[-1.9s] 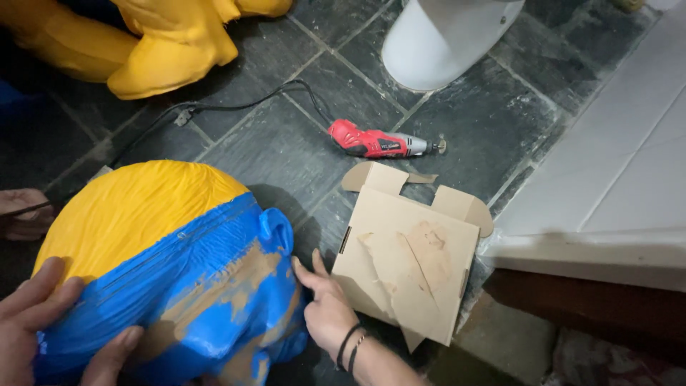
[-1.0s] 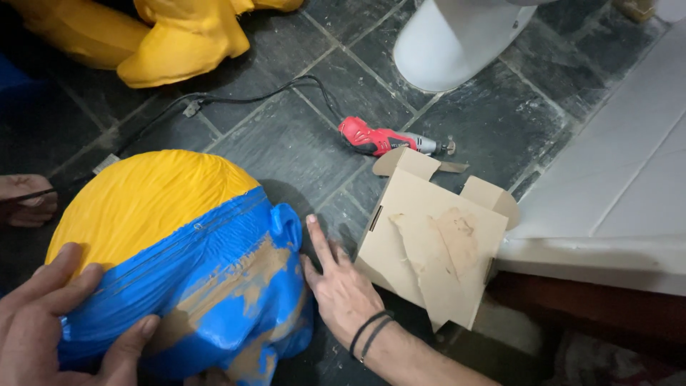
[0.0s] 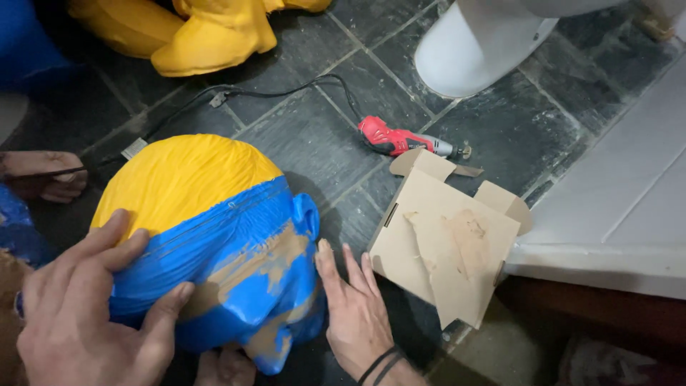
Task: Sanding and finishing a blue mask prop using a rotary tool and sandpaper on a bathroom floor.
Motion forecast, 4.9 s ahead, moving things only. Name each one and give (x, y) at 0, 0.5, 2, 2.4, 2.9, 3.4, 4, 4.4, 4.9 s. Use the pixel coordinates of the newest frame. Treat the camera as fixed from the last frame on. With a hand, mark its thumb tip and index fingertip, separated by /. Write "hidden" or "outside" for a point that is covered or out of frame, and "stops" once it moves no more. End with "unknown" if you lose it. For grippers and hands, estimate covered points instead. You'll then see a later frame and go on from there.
blue and yellow head mask: (212, 247) (200, 262) (208, 265) (232, 256) (228, 195) (224, 197) (228, 197) (223, 201) (216, 188)
left hand: (179, 293)/(138, 245) (169, 306)/(133, 255) (175, 312)/(138, 248) (203, 270)/(181, 188) (169, 131)/(113, 63) (159, 141)/(90, 72) (159, 146)/(106, 77) (159, 153)/(112, 85) (159, 155)/(111, 94)
right hand: (334, 299)/(326, 242) (342, 323)/(324, 266) (348, 342)/(330, 286) (342, 359)/(359, 305) (362, 338)/(371, 296) (315, 297)/(350, 210) (325, 283)/(334, 232) (326, 282)/(332, 231) (486, 258)/(484, 237)

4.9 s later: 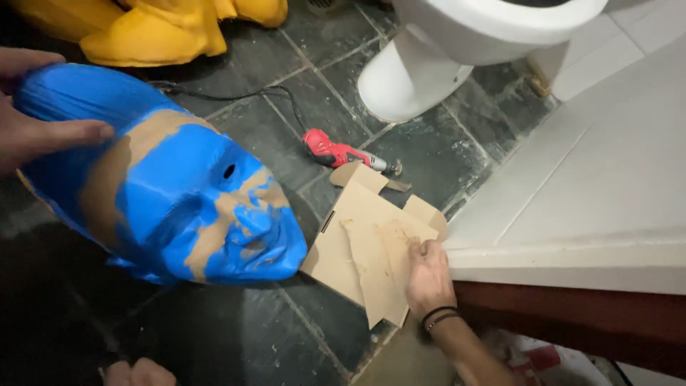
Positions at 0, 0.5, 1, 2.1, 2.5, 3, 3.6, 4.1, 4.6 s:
blue and yellow head mask: (161, 177) (164, 178) (169, 180) (174, 180) (178, 180) (171, 181) (168, 172) (187, 171) (187, 175)
left hand: (101, 137)/(56, 71) (106, 140)/(55, 74) (116, 141)/(78, 72) (116, 142)/(77, 73) (134, 142)/(80, 66) (110, 142)/(71, 73) (146, 258)/(110, 213) (194, 367)/(176, 349) (197, 367)/(182, 353)
right hand: (416, 259)/(416, 241) (415, 271)/(404, 241) (409, 270)/(394, 242) (309, 257)/(285, 216) (271, 267)/(294, 243) (263, 263)/(281, 213) (266, 253)/(277, 242) (238, 276)/(247, 247) (262, 299)/(267, 255)

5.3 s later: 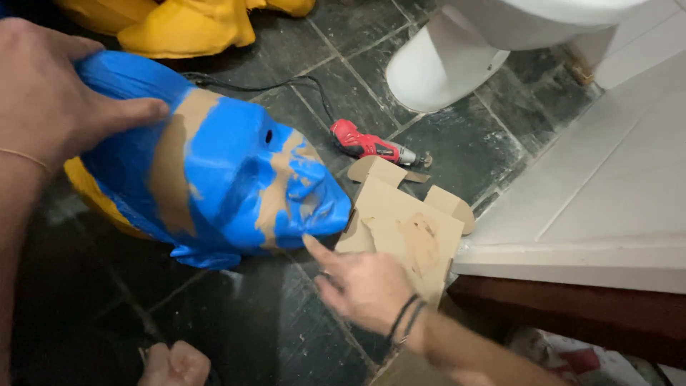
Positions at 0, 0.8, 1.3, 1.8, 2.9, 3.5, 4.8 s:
blue and yellow head mask: (206, 161) (211, 154) hidden hidden (205, 169) (207, 177) (203, 177)
torn cardboard scrap: (390, 244) (390, 244) (422, 234) (427, 230) (382, 243) (382, 242) (382, 250)
left hand: (209, 380)/(204, 381) (193, 343)/(191, 360) unknown
right hand: (325, 281)/(316, 227) (414, 286)/(439, 230) (461, 251)/(465, 210) (450, 232)/(455, 216) (426, 244)/(435, 230) (418, 246)/(432, 239) (417, 252)/(430, 245)

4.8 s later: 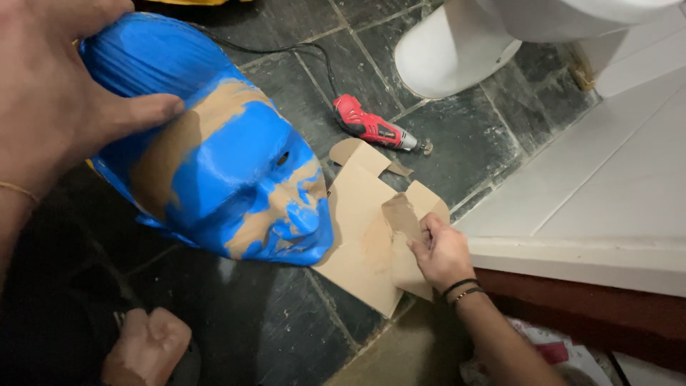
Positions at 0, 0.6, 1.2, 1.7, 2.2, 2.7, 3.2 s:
torn cardboard scrap: (406, 242) (424, 244) (396, 249) (417, 259) (397, 260) (420, 253) (411, 270)
left hand: (169, 109)/(133, 40) (173, 107)/(133, 15) (176, 113)/(140, 25) (165, 114)/(131, 38) (167, 118)/(124, 39) (171, 119)/(120, 41) (174, 117)/(122, 50)
right hand: (411, 243)/(425, 237) (422, 243)/(434, 236) (400, 247)/(413, 240) (419, 257)/(435, 251) (403, 257)/(414, 253) (416, 253)/(425, 243) (404, 249)/(417, 240)

